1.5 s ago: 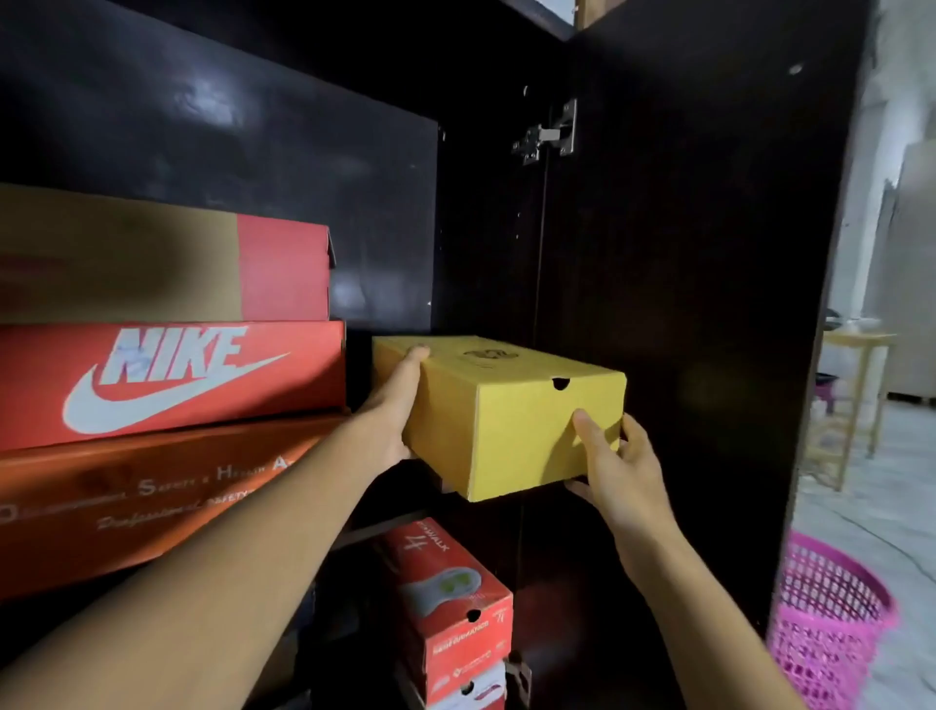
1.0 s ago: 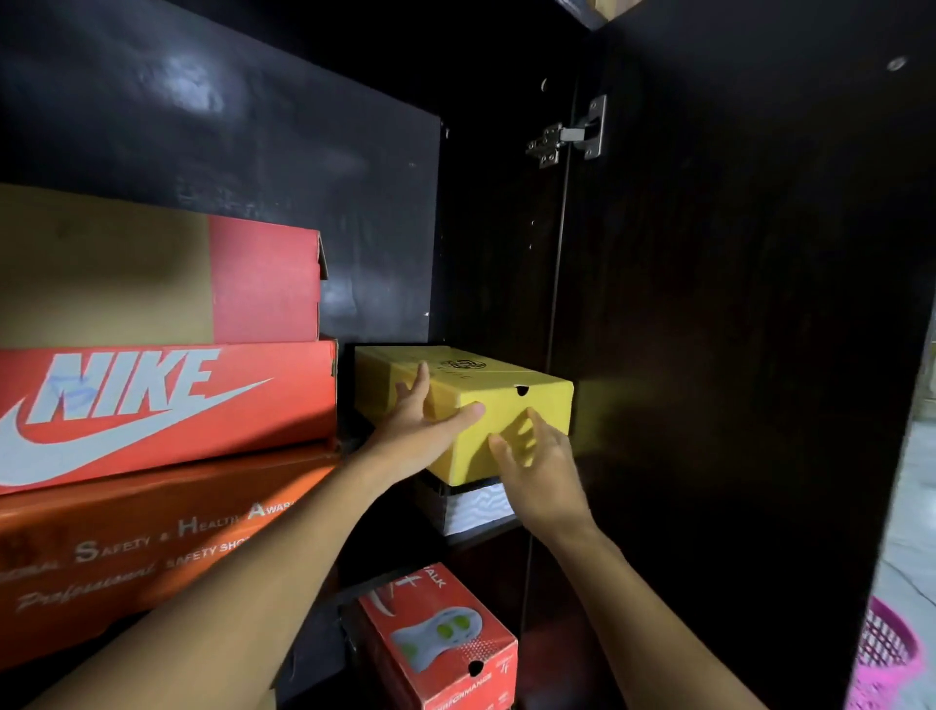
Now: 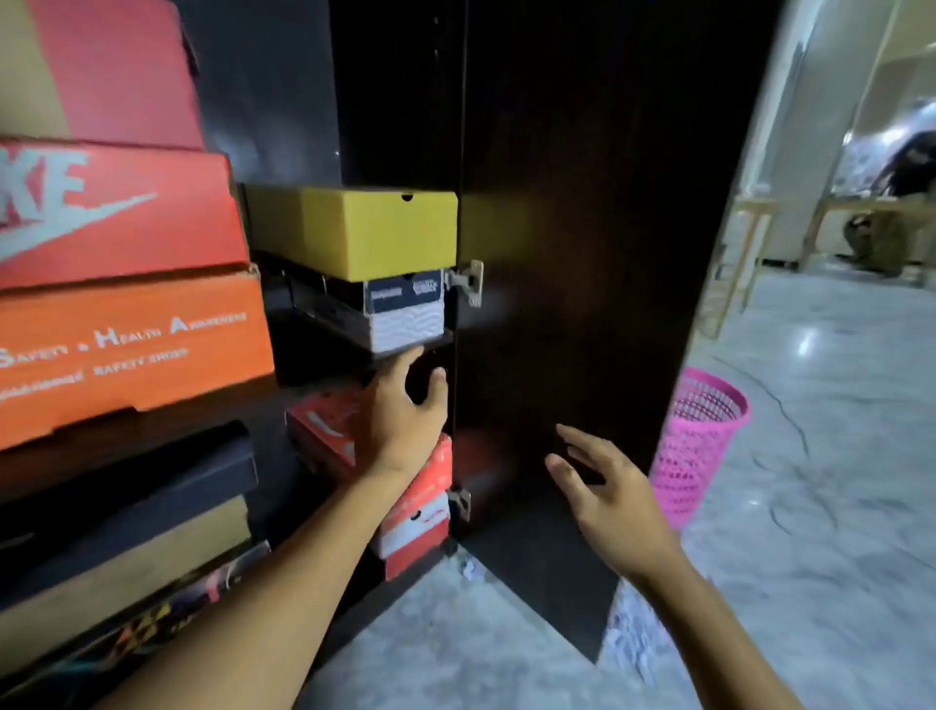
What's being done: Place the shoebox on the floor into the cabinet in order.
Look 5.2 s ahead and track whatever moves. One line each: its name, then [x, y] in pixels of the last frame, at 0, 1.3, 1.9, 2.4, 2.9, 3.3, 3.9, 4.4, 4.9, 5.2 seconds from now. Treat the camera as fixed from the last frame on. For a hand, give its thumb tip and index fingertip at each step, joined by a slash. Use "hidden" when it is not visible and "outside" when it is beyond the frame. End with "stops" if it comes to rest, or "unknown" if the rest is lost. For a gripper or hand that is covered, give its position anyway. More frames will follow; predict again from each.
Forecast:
light blue shoebox: hidden outside outside outside outside [556, 22] [381, 21] [351, 82] outside outside
left hand: [440, 373]/[425, 352] outside outside outside/[650, 705] [464, 323]/[472, 368] [383, 20]/[392, 97] [380, 43]/[355, 69] [331, 86]/[291, 96] [409, 23]/[388, 8] outside
right hand: [547, 460]/[549, 426] outside outside outside [867, 403]/[749, 415] [587, 136]/[609, 95] [450, 144]/[494, 140] [382, 183]/[418, 151] [536, 150]/[558, 104] [710, 126]/[792, 78]

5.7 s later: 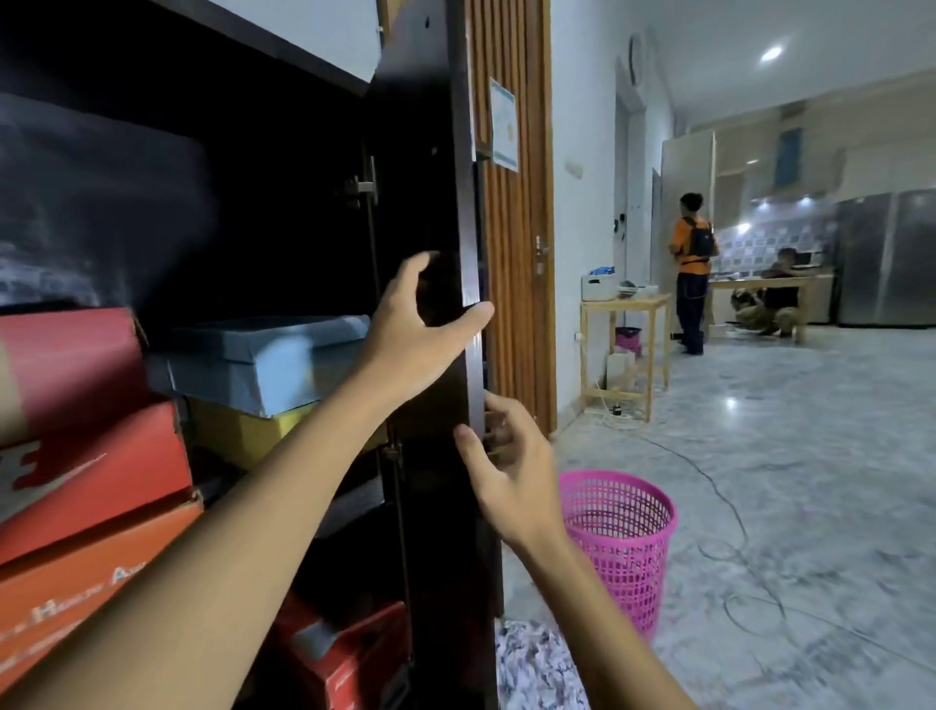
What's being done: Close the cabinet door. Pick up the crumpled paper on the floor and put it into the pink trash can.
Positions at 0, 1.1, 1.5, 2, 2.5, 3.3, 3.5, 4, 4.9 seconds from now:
dark right-hinged cabinet door: [436, 388] [291, 382] [295, 379] [322, 428] stops
left hand: [485, 301]/[433, 245] [157, 321]/[121, 282] [155, 319]/[119, 282] [82, 502]/[77, 504] unknown
right hand: [460, 426]/[468, 392] [155, 460]/[201, 375] [165, 473]/[198, 382] [122, 582]/[102, 545] unknown

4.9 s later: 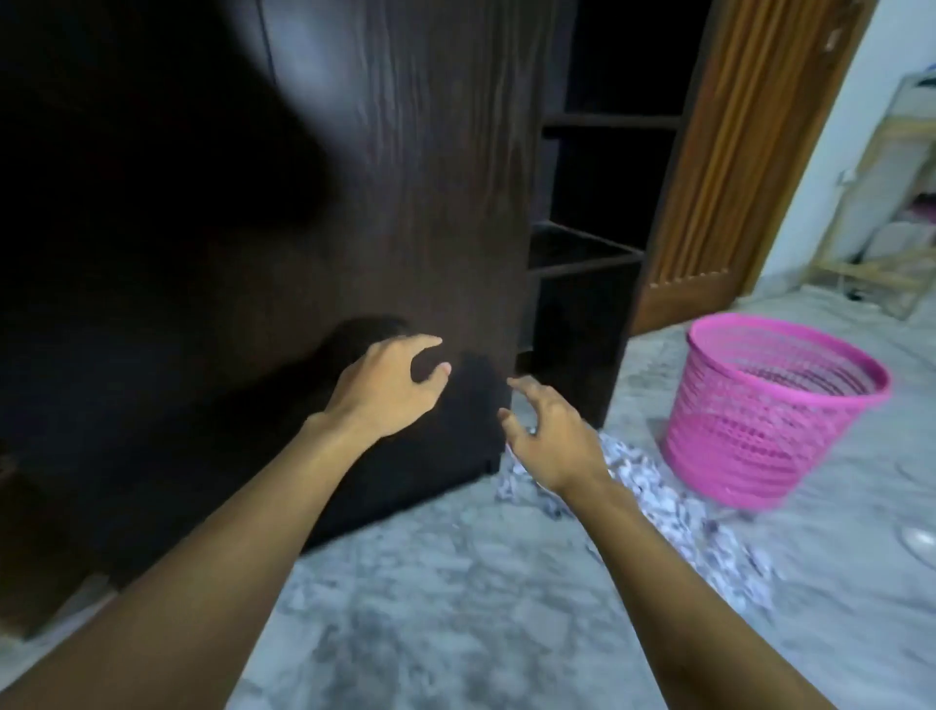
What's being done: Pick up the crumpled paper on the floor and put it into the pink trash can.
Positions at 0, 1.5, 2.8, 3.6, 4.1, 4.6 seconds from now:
handful of crumpled paper: hidden hidden [649, 585] [647, 570] [653, 605] [640, 582]
handful of crumpled paper: hidden hidden [724, 607] [713, 613] [687, 608] [712, 615]
left hand: [449, 362]/[440, 335] [667, 633]/[667, 582] [638, 591]/[646, 575] [673, 575]/[645, 578] [663, 609]/[669, 597] [650, 580]/[640, 580]
right hand: [501, 406]/[509, 374] [740, 631]/[742, 625] [732, 615]/[727, 596] [708, 608]/[720, 613] [675, 599]/[685, 595] [698, 611]/[707, 612]

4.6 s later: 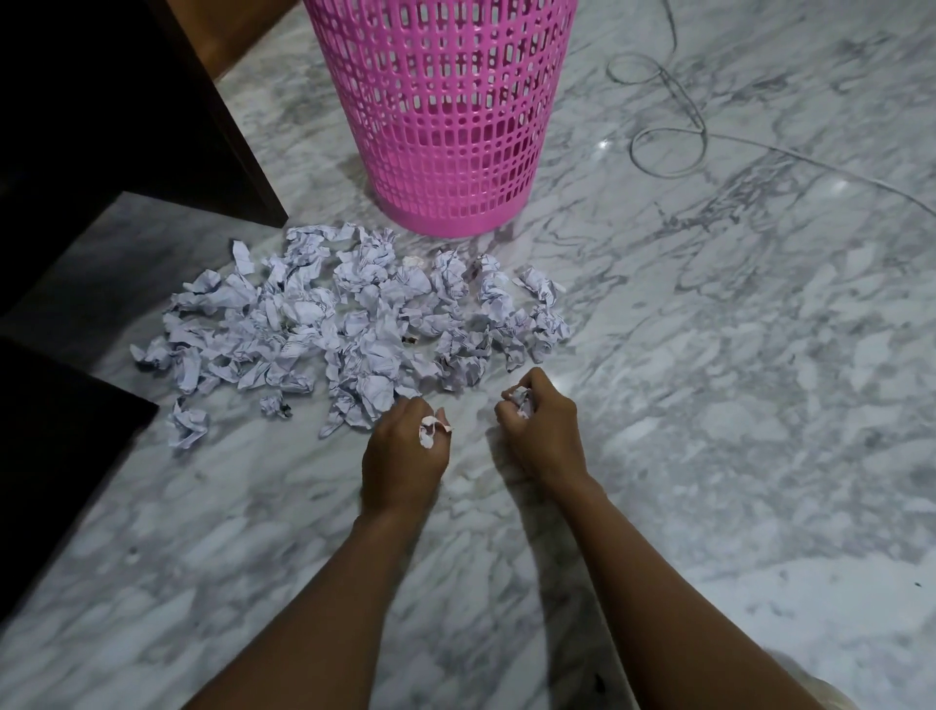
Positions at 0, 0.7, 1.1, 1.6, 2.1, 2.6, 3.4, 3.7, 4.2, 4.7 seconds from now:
handful of crumpled paper: [429, 430] [383, 407] [372, 415] [384, 427] [414, 446] [394, 443] [323, 417] [349, 401] [346, 417] [387, 415]
handful of crumpled paper: [521, 401] [465, 385] [493, 388] [528, 358] [473, 423] [478, 421] [425, 366] [429, 385] [442, 374] [437, 387]
left hand: [440, 417]/[427, 430] [395, 401]/[386, 389] [381, 411]/[373, 411] [395, 414]/[396, 419] [423, 435]/[423, 416] [405, 438]/[402, 430] [332, 408]/[329, 402] [381, 388]/[327, 367] [357, 406]/[345, 422] [395, 408]/[395, 391]
right hand: [505, 407]/[514, 403] [451, 390]/[454, 371] [470, 390]/[483, 387] [514, 348]/[503, 351] [454, 418]/[465, 409] [450, 418]/[467, 410] [396, 363]/[418, 333] [412, 385]/[428, 372] [430, 390]/[442, 358] [424, 396]/[428, 373]

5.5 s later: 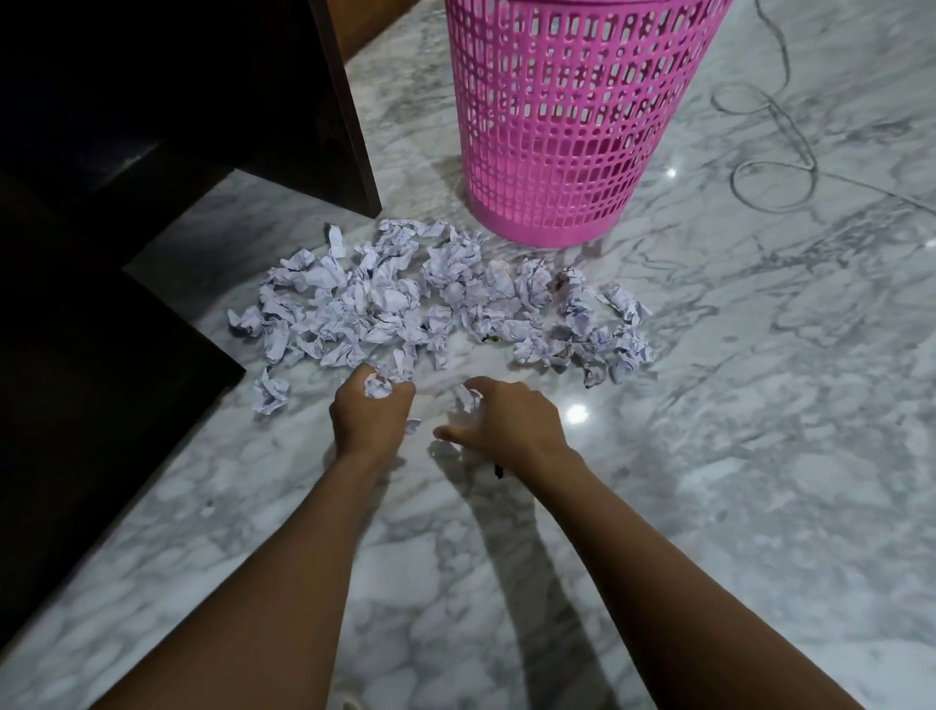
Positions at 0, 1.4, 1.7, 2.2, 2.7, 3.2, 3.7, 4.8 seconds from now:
handful of crumpled paper: [379, 386] [415, 381] [424, 244] outside outside hidden hidden hidden
handful of crumpled paper: [471, 398] [524, 368] [542, 196] outside [608, 35] hidden hidden hidden
handful of crumpled paper: hidden hidden hidden hidden hidden hidden [592, 317] [564, 325]
left hand: [406, 381]/[396, 385] [435, 366]/[421, 381] [453, 235]/[435, 244] outside outside outside [576, 345]/[563, 276] [521, 329]/[520, 297]
right hand: [436, 428]/[466, 385] [503, 381]/[498, 367] [510, 216]/[510, 202] outside outside outside [603, 297]/[617, 273] [547, 332]/[558, 318]

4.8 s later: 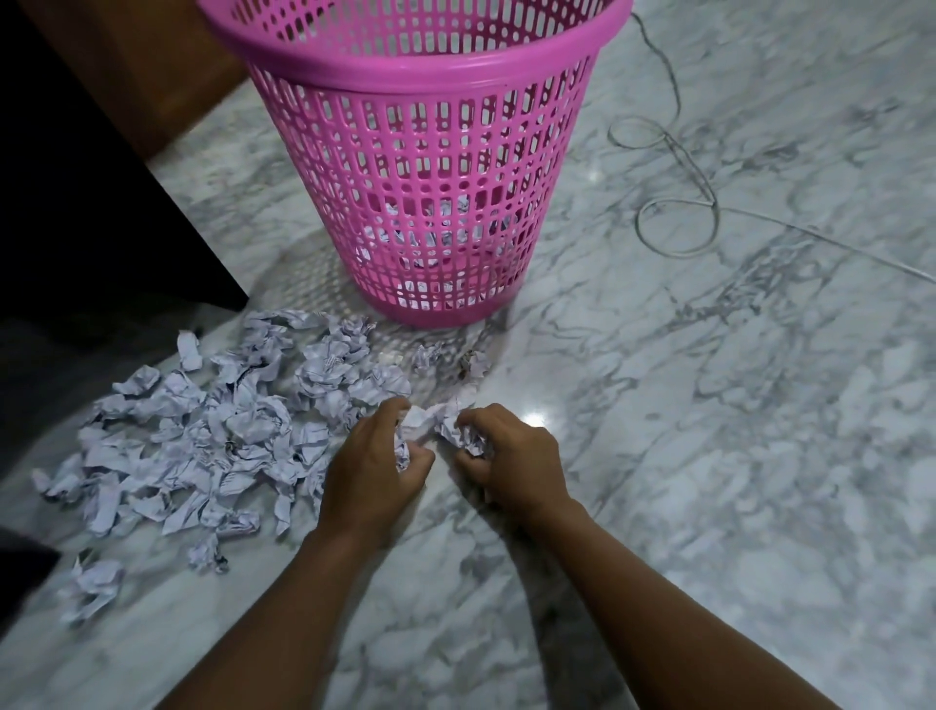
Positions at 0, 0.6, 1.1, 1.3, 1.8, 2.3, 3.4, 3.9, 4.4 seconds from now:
handful of crumpled paper: [404, 439] [452, 400] [463, 424] [464, 433] [415, 406] [387, 447] [391, 463] [395, 454] [338, 469]
handful of crumpled paper: [465, 433] [546, 354] [480, 349] [491, 334] [514, 413] [484, 445] [392, 356] [392, 380] [315, 373]
left hand: [415, 446]/[409, 407] [466, 381]/[453, 375] [480, 426]/[465, 428] [472, 428]/[460, 434] [428, 394]/[413, 408] [411, 434]/[381, 446] [396, 460]/[380, 460] [402, 460]/[385, 452] [355, 475]/[326, 454]
right hand: [447, 445]/[459, 423] [525, 351]/[530, 366] [466, 349]/[464, 338] [472, 333]/[472, 330] [512, 413]/[510, 407] [477, 452]/[487, 448] [357, 380]/[351, 336] [374, 391]/[380, 365] [299, 391]/[294, 351]

